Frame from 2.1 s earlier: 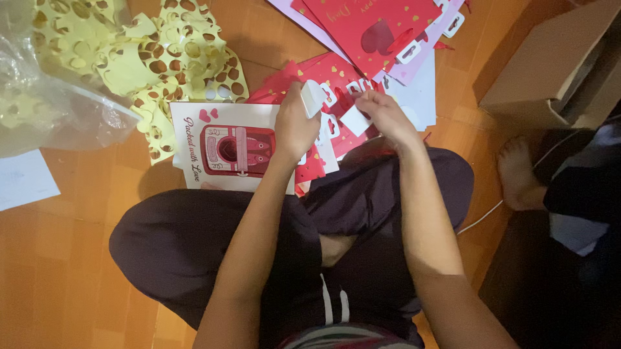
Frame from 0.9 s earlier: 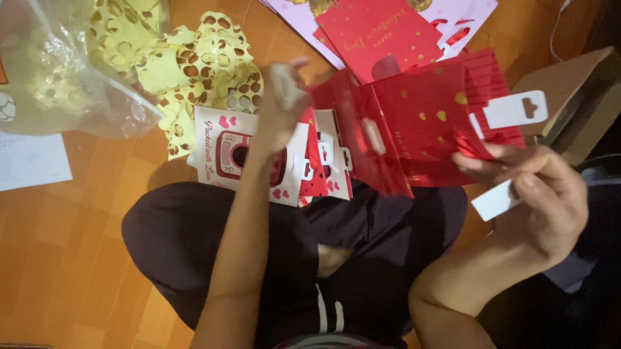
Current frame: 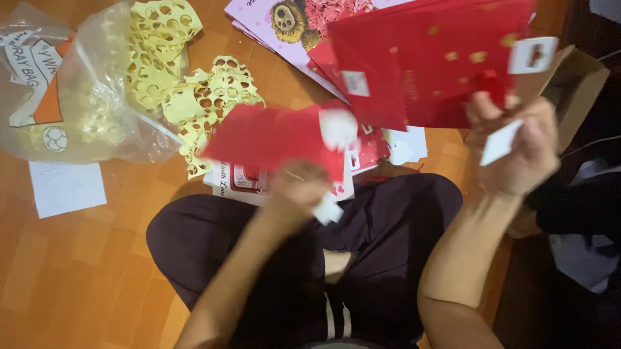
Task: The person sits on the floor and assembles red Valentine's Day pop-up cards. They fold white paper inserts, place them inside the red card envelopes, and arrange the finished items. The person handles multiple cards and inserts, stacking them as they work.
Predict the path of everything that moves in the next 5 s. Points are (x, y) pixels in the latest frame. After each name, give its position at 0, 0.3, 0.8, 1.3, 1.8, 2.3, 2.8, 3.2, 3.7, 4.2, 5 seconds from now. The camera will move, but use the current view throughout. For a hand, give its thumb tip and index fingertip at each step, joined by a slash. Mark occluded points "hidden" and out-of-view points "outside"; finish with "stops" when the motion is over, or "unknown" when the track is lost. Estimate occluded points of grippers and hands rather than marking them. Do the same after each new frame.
red Valentine's gift bag with gold hearts: (427, 63) (344, 95) (298, 116) (288, 134) (291, 137) stops
red Valentine's gift bag with gold hearts: (277, 139) (280, 164) stops
stack of white hang tags: (326, 208) (313, 204) (333, 135) (314, 134) (324, 149) (325, 155) stops
white folded hang tag: (501, 142) (415, 147) (380, 156) (367, 127) (359, 139) (355, 142) stops
left hand: (321, 190)/(329, 185) (321, 217)/(318, 207) (341, 151)/(321, 123) (326, 138)/(312, 129) (338, 155)/(318, 145) (339, 159)/(321, 147) stops
right hand: (523, 119)/(510, 138) (430, 130)/(418, 134) (370, 138)/(372, 143) (377, 117)/(375, 122) (363, 132)/(366, 138) (357, 136)/(361, 140) stops

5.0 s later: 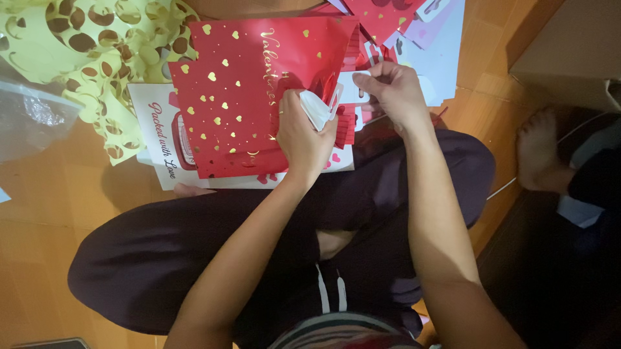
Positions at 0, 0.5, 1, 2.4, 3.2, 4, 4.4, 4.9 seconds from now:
red Valentine's gift bag with gold hearts: (262, 85) (262, 83) (268, 80) (269, 78) outside stops
stack of white hang tags: (313, 110) (312, 110) (316, 115) (323, 110) (339, 84) (326, 70) (324, 76) (323, 81)
white folded hang tag: (353, 87) (355, 84) (362, 82) (360, 88) (503, 20) stops
left hand: (334, 114)/(308, 97) (333, 112)/(306, 98) (339, 115)/(313, 101) (362, 111)/(315, 93) (358, 98)/(328, 60) (333, 69)/(333, 37) (297, 52)/(340, 72) (292, 51)/(337, 86)
right hand: (357, 77)/(363, 83) (356, 73)/(366, 77) (347, 84)/(348, 74) (361, 62)/(355, 60) (436, 15)/(435, 6) (356, 68)/(354, 56) (344, 80)/(335, 54) (347, 82)/(335, 51)

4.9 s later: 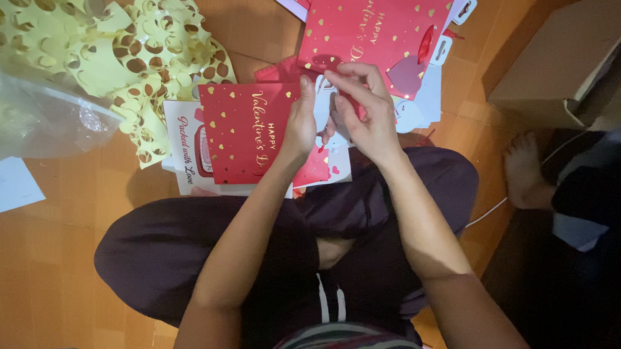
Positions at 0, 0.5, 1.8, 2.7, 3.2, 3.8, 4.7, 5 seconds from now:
red Valentine's gift bag with gold hearts: (260, 133) (260, 133) (260, 133) (260, 133) (260, 133) (260, 133) (251, 121) (268, 105)
stack of white hang tags: (322, 102) (321, 104) (342, 118) (342, 104) (353, 119) (329, 131) (318, 117) (306, 113)
white folded hang tag: hidden hidden hidden (404, 95) (376, 93) (390, 81) (384, 80) (380, 73)
left hand: (298, 80)/(335, 109) (295, 75)/(334, 99) (352, 105)/(364, 111) (332, 91)/(340, 81) (341, 111)/(344, 84) (315, 107)/(318, 112) (320, 132)/(296, 96) (324, 107)/(303, 90)
right hand: (340, 101)/(330, 77) (335, 114)/(332, 109) (368, 116)/(369, 113) (419, 88)/(419, 83) (394, 81)/(393, 75) (408, 69)/(403, 55) (401, 68)/(395, 55) (398, 63)/(397, 59)

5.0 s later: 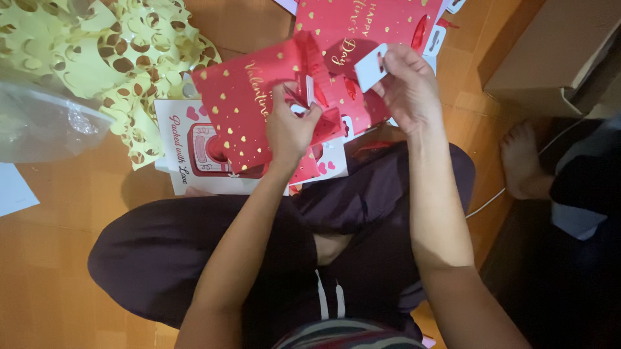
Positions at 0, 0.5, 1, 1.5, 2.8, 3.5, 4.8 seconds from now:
red Valentine's gift bag with gold hearts: (260, 102) (263, 102) (271, 96) (269, 98) stops
white folded hang tag: (372, 67) (350, 69) (333, 87) (358, 83) (338, 98) stops
right hand: (389, 56)/(388, 53) (366, 68)/(365, 67) (347, 78)/(336, 74) (372, 80)/(375, 78) (351, 94)/(354, 92) stops

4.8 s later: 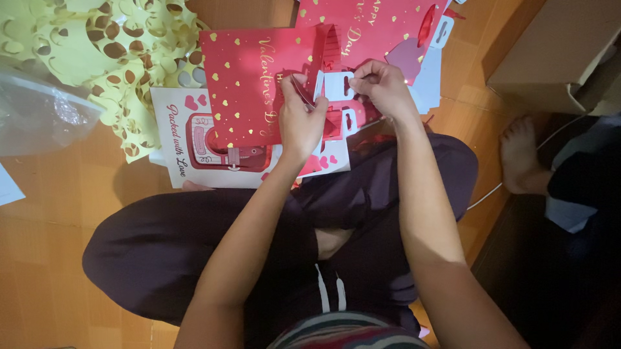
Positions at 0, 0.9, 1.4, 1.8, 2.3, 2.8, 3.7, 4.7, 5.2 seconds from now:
red Valentine's gift bag with gold hearts: (265, 87) (266, 87) (280, 85) (279, 85) (278, 84) (282, 73) (369, 24) stops
stack of white hang tags: hidden hidden hidden hidden hidden hidden (324, 99) (322, 118) (333, 95)
white folded hang tag: (338, 86) (339, 87) (345, 96) (345, 93) (346, 90) (359, 77) (434, 29) stops
left hand: (322, 98)/(301, 80) (324, 98)/(302, 80) (329, 100)/(311, 81) (324, 96)/(309, 77) (326, 97)/(307, 74) (351, 101)/(322, 73) (345, 93)/(328, 74) (314, 71)/(309, 63) (336, 87)/(323, 66)
right hand: (352, 82)/(354, 81) (348, 80)/(354, 82) (341, 81)/(354, 84) (335, 102)/(349, 76) (340, 88)/(341, 76) (350, 70)/(350, 69) (459, 30)/(473, 16) (327, 90)/(321, 82) (350, 58)/(345, 50)

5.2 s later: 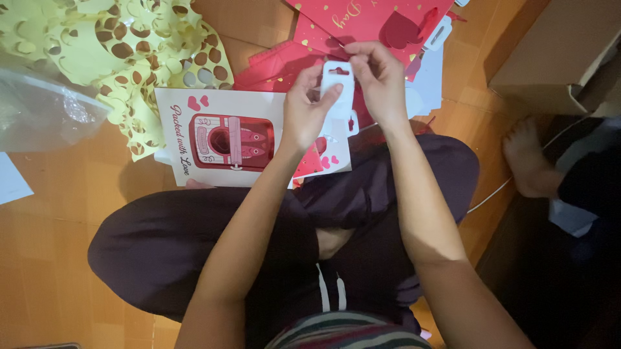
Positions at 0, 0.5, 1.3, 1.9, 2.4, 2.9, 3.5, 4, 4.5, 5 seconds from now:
stack of white hang tags: (336, 95) (334, 89) (324, 84) (321, 97) (324, 102) (323, 103) (319, 99) (315, 96) (313, 89) (314, 88)
left hand: (338, 87)/(326, 66) (332, 86)/(326, 66) (318, 71)/(307, 49) (314, 68)/(309, 57) (320, 72)/(312, 61) (318, 72)/(312, 61) (318, 75)/(318, 68) (321, 79)/(319, 69) (326, 81)/(314, 63) (325, 80)/(316, 63)
right hand: (353, 59)/(348, 50) (348, 62)/(341, 56) (324, 82)/(327, 60) (321, 94)/(320, 68) (328, 89)/(325, 78) (327, 98)/(325, 78) (326, 99)/(324, 77) (327, 95)/(324, 78) (331, 92)/(327, 75) (330, 90)/(326, 71)

